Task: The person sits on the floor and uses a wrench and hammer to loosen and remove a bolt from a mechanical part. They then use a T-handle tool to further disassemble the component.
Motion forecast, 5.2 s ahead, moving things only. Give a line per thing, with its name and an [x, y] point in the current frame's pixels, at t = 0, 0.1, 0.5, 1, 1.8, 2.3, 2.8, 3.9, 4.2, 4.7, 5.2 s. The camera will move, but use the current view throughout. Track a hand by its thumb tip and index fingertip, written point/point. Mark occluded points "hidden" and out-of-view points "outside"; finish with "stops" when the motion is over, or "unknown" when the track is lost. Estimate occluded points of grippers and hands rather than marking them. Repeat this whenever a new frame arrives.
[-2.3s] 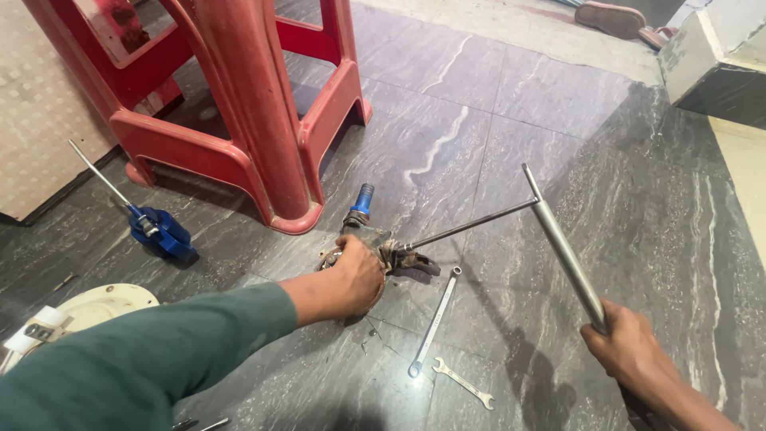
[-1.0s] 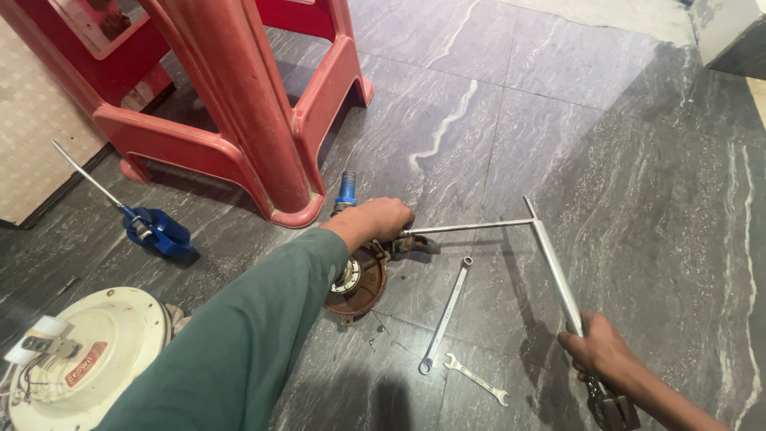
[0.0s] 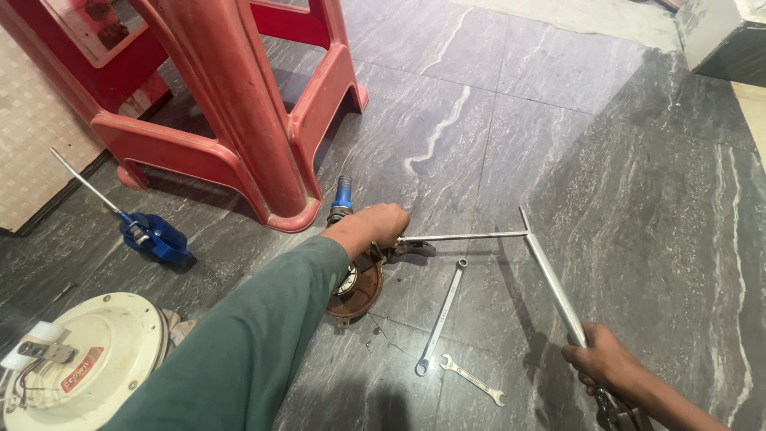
steel claw hammer: [576, 330] [576, 330] [557, 333] [533, 343] stops
T-handle wrench: [469, 236] [469, 236] [481, 235] [449, 209] [478, 197] [499, 223] [490, 275] [495, 275] [488, 278] [489, 306] [475, 337]
small chrome socket: [402, 241] [403, 240] [412, 220] [425, 189] [408, 233] [399, 257] [422, 238] [420, 238] [418, 242] [421, 268] hidden
left hand: [393, 245]/[395, 236] [391, 244]/[396, 236] [411, 241]/[414, 230] [428, 187]/[418, 182] [469, 261]/[459, 280] [405, 254]/[417, 259] [428, 246]/[438, 238] [428, 243]/[432, 236] [425, 248]/[428, 245] [433, 274]/[429, 268] [427, 309]/[427, 287]
right hand: [566, 353]/[569, 348] [564, 352]/[569, 348] [550, 355]/[553, 352] [475, 185]/[460, 212] [472, 198]/[472, 207] [495, 245]/[496, 249] [493, 290]/[502, 317] [498, 292]/[506, 312] [489, 293]/[503, 311] [491, 322]/[499, 324] [478, 345]/[490, 369]

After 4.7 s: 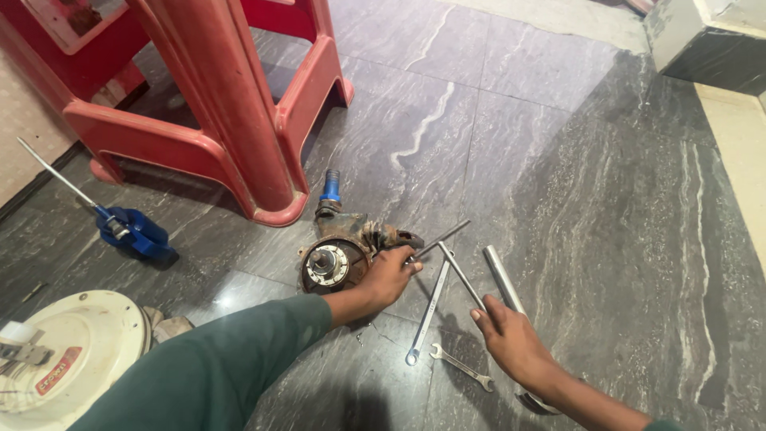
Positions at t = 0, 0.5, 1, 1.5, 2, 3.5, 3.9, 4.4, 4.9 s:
T-handle wrench: [475, 296] [462, 326] [463, 320] [468, 317] [450, 273] [447, 276] [444, 290] [442, 293] [442, 303]
rusty pump housing with blue nozzle: [337, 247] [337, 247] [337, 247] [337, 247] [337, 247] [345, 256] [345, 258] [343, 262] [344, 265]
small chrome socket: [408, 260] hidden hidden hidden [401, 239] [389, 232] [388, 234] [390, 237] [391, 240]
left hand: [420, 266]/[416, 261] [415, 300]/[413, 279] [388, 308]/[398, 263] [399, 308]/[398, 261] [351, 341]/[368, 337] [383, 244]/[368, 214] [377, 251]/[385, 222] [381, 257]/[386, 228] [382, 254]/[384, 227]
right hand: [477, 310]/[485, 312] [465, 333]/[476, 356] [472, 332]/[483, 339] [473, 327]/[482, 329] [451, 281]/[451, 298] [439, 262]/[440, 272] [429, 281]/[434, 293] [433, 291]/[437, 311] [433, 299]/[444, 320]

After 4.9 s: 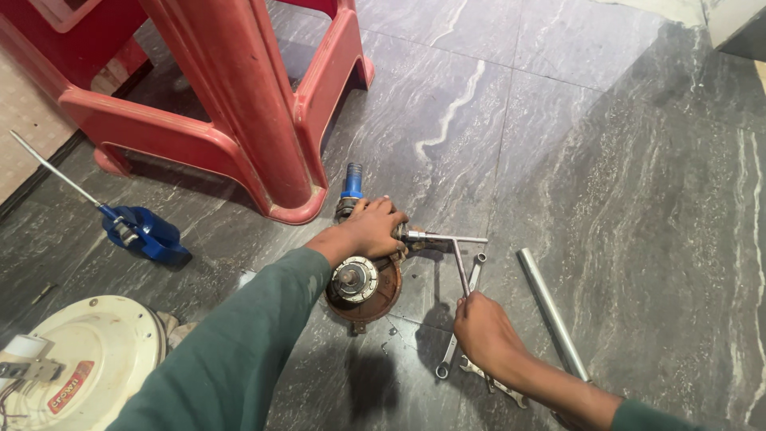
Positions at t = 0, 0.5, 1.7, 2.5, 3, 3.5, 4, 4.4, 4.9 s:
steel claw hammer: [561, 334] [561, 334] [560, 339] [585, 315] [541, 290] [528, 281] [537, 286] [535, 280] [555, 277]
T-handle wrench: [469, 304] [471, 304] [469, 319] [452, 297] [448, 290] [453, 290] stops
rusty pump housing with blue nozzle: [365, 262] [365, 263] [363, 269] [352, 267] [349, 263] [351, 264] stops
left hand: [404, 249]/[406, 218] [410, 249]/[423, 224] [437, 246]/[434, 241] [419, 233]/[416, 226] [416, 229]/[413, 223] [417, 230]/[413, 224] stops
right hand: [461, 300]/[471, 321] [467, 312]/[472, 322] [520, 291]/[510, 279] [582, 301]/[579, 292] [513, 287]/[523, 293] [503, 282]/[511, 292] [513, 292]/[517, 295] [512, 285]/[516, 289] [529, 280]/[536, 282]

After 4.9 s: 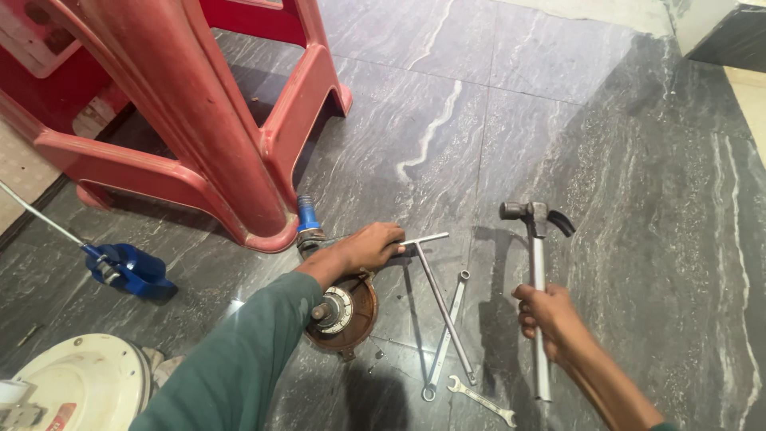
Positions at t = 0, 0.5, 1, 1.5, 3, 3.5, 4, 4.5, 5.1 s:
steel claw hammer: [539, 287] [526, 287] [500, 294] [505, 277] [496, 279] stops
T-handle wrench: [444, 309] [444, 307] [440, 303] [439, 301] [501, 293] [497, 283] [503, 270] [500, 276] [489, 270]
rusty pump housing with blue nozzle: [339, 290] [338, 289] [335, 289] [335, 288] [394, 279] [397, 254] [398, 254] [397, 256] [392, 250]
small chrome socket: hidden hidden hidden hidden [427, 240] [436, 220] [432, 219] stops
left hand: [405, 250]/[399, 245] [402, 247]/[396, 244] [399, 246]/[392, 243] [392, 240]/[388, 239] [399, 223]/[387, 210] [413, 221]/[396, 212] [421, 212]/[403, 210] [426, 214]/[401, 215] [431, 222]/[398, 209]
right hand: [514, 291]/[522, 293] [504, 292]/[507, 297] [484, 301]/[494, 303] [497, 282]/[514, 281] [478, 278]/[483, 289] [479, 277]/[479, 259] [483, 260]/[479, 233] [496, 276]/[497, 248] [482, 273]/[489, 264]

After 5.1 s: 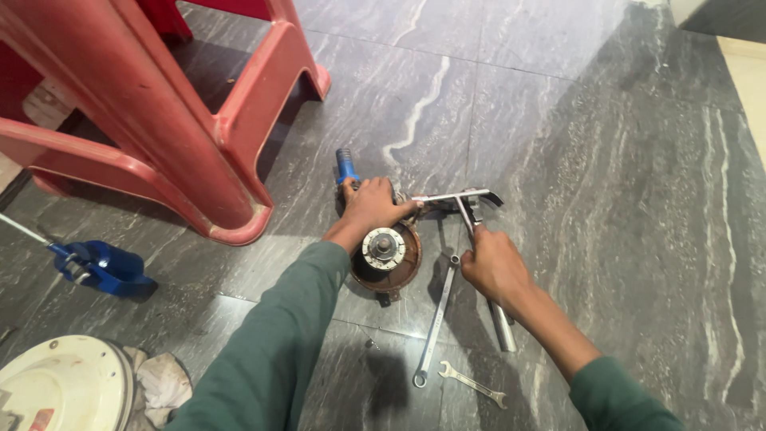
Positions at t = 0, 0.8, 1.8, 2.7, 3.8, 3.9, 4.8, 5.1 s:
T-handle wrench: [479, 251] [472, 254] [466, 260] [464, 268] [452, 251] [452, 249] [453, 261] [456, 266]
rusty pump housing with blue nozzle: [382, 233] [376, 233] [374, 226] [380, 223] [361, 215] [360, 216] [359, 223] [367, 219]
small chrome socket: [419, 200] [417, 200] [418, 199] [424, 200] [407, 187] [405, 187] [408, 193] [414, 195]
left hand: [420, 204]/[386, 192] [415, 205]/[381, 192] [414, 205]/[383, 187] [424, 205]/[393, 178] [358, 150]/[337, 143] [354, 148]/[336, 143] [357, 155]/[344, 151] [362, 144]/[347, 134]
right hand: [472, 254]/[479, 245] [465, 262]/[468, 263] [457, 266]/[463, 267] [456, 272]/[460, 276] [443, 253]/[448, 249] [444, 252]/[449, 253] [446, 264]/[451, 264] [449, 271]/[453, 272]

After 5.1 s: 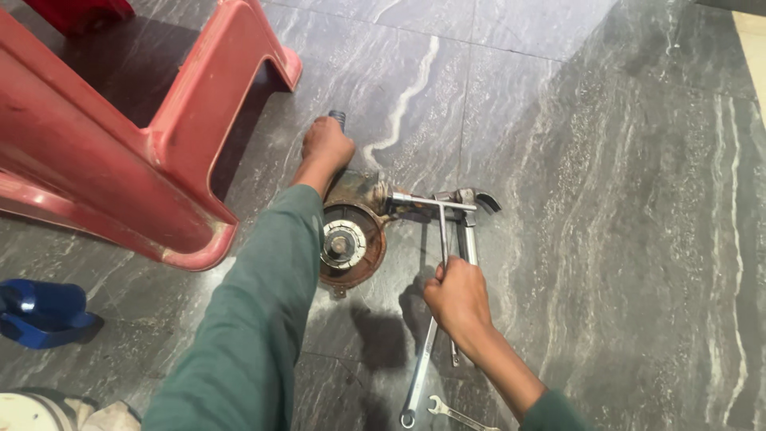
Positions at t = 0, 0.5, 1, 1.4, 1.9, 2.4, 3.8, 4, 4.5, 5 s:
steel claw hammer: [473, 261] [473, 261] [473, 261] [473, 261] [482, 255] [532, 268] [515, 262] [525, 276] [524, 288] [529, 280]
T-handle wrench: [446, 275] [432, 260] [434, 256] [433, 252] [449, 231] [455, 218] [455, 194] [457, 194] [456, 193] [460, 205]
rusty pump housing with blue nozzle: [351, 219] [333, 213] [333, 218] [336, 221] [349, 222] [353, 225] [366, 230] stops
small chrome socket: [401, 198] [385, 190] [384, 191] [392, 187] hidden hidden hidden hidden hidden hidden
left hand: [343, 136]/[325, 124] [340, 140]/[300, 123] [382, 156]/[384, 115] [394, 188]/[397, 183] [401, 183]/[399, 174] [394, 182]/[386, 172] [391, 175]/[383, 167] [392, 177]/[382, 168] [390, 174]/[382, 166] [384, 176]/[377, 167]
right hand: [439, 281]/[444, 281] [415, 262]/[428, 265] [408, 249]/[433, 213] [450, 247]/[478, 237] [469, 245]/[463, 252] [513, 295]/[518, 298] [503, 293]/[507, 297] [509, 304]/[519, 300] [518, 313]/[524, 304] [520, 312]/[533, 307]

